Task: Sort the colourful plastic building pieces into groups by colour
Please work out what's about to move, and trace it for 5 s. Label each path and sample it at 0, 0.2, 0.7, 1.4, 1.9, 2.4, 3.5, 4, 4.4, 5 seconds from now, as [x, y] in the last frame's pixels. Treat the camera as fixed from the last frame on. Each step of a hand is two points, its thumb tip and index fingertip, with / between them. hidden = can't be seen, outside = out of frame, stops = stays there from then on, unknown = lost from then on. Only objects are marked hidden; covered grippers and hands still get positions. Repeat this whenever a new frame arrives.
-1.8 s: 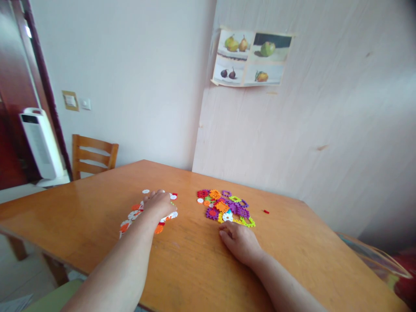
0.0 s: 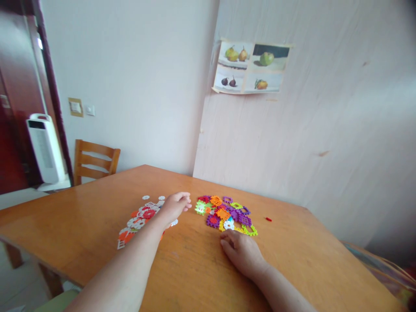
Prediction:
lime green gear piece: [200, 208] [209, 209] stops
white gear piece: hidden hidden hidden hidden hidden hidden [179, 223] [190, 214] [210, 210] [210, 210]
left hand: [188, 197]/[189, 196] [178, 189]/[180, 188] [160, 186]/[156, 193] [184, 208]/[183, 208] [154, 195]/[157, 202] [160, 206]/[163, 216] [180, 230]/[179, 226] [188, 217]/[187, 218] [194, 205]/[195, 203] [182, 228]/[182, 228]
right hand: [226, 243]/[222, 241] [226, 242]/[222, 241] [225, 241]/[221, 240] [225, 240]/[221, 240] [225, 239]/[223, 240] [226, 237]/[225, 240] [256, 270]/[258, 270] stops

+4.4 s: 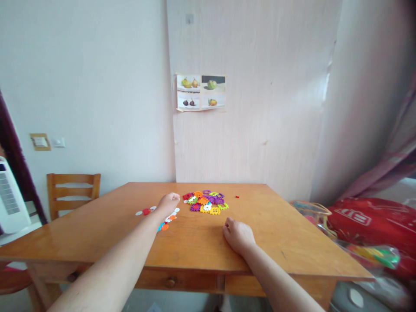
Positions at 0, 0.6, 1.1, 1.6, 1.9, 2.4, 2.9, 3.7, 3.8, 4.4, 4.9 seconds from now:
small orange disc: hidden [173, 217] [181, 207] [198, 215] stops
blue square frame piece: [161, 226] [161, 226] [161, 226] [161, 226] [161, 226] [159, 222] [183, 202] [197, 211] stops
left hand: [178, 200]/[180, 199] [173, 219]/[173, 219] [180, 206]/[181, 209] [175, 207]/[177, 208] [162, 228]/[164, 225] [156, 229]/[154, 228] [178, 203]/[179, 204] [169, 220]/[171, 220] [170, 220]/[171, 220] [176, 200]/[177, 199] [179, 208]/[179, 206]

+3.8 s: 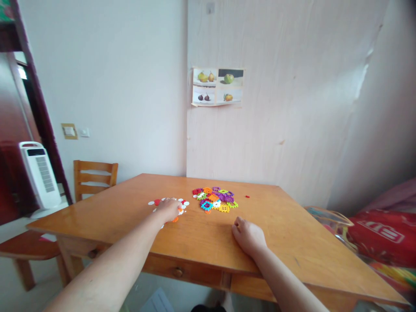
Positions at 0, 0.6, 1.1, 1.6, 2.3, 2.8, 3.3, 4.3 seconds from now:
left hand: [180, 212]/[181, 212] [186, 194]/[188, 192] [189, 201]/[189, 200] [198, 200]/[198, 187] [197, 205]/[198, 189] [191, 196]/[191, 190] [184, 204]/[187, 204] [184, 201]/[185, 201]
right hand: [236, 226]/[238, 228] [236, 226]/[237, 229] [236, 227]/[236, 227] [226, 204]/[230, 187] [223, 207]/[226, 190] [224, 202]/[228, 193] [224, 202]/[222, 201] [223, 203]/[221, 203]

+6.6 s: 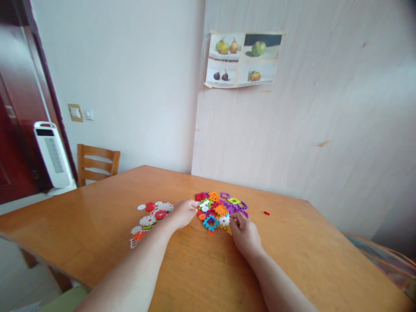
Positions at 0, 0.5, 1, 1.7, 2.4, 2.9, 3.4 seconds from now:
white square grid piece: hidden hidden hidden hidden [175, 201] [206, 207] [212, 217]
left hand: [196, 211]/[197, 209] [181, 205]/[183, 204] [178, 208]/[180, 207] unknown

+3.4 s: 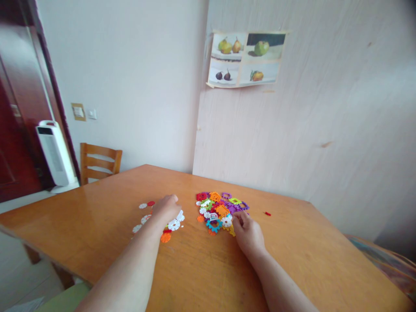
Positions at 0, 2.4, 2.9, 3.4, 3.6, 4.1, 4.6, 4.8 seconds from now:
white square grid piece: hidden hidden [191, 202] [204, 209] stops
white round gear piece: hidden hidden hidden hidden [176, 207] [202, 201] [209, 203] [209, 203]
right hand: [235, 219]/[232, 219] [256, 218]/[253, 219] stops

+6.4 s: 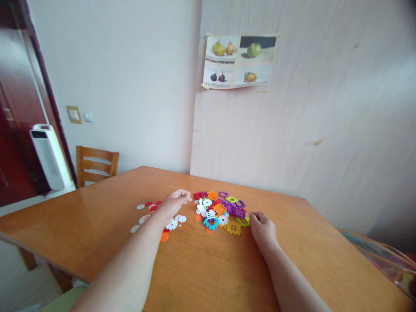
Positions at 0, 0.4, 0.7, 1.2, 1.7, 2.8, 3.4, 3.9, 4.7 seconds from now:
small white disc: [181, 218] [183, 219] [186, 217] [204, 213] [204, 213] [204, 213] hidden hidden hidden
left hand: [190, 197]/[190, 197] [183, 221]/[182, 217] [186, 218]/[185, 218] [180, 215]/[182, 212] [177, 222]/[176, 223] [186, 192]/[186, 194] [171, 183]/[172, 186] [172, 184]/[173, 186] [177, 189]/[178, 188]
right hand: [252, 215]/[249, 218] [252, 216]/[249, 217] [252, 216]/[249, 218] [252, 216]/[249, 217] [252, 216]/[249, 218] [248, 215]/[246, 217] [191, 230]/[187, 227] [194, 217]/[193, 222] [221, 238]/[222, 244]

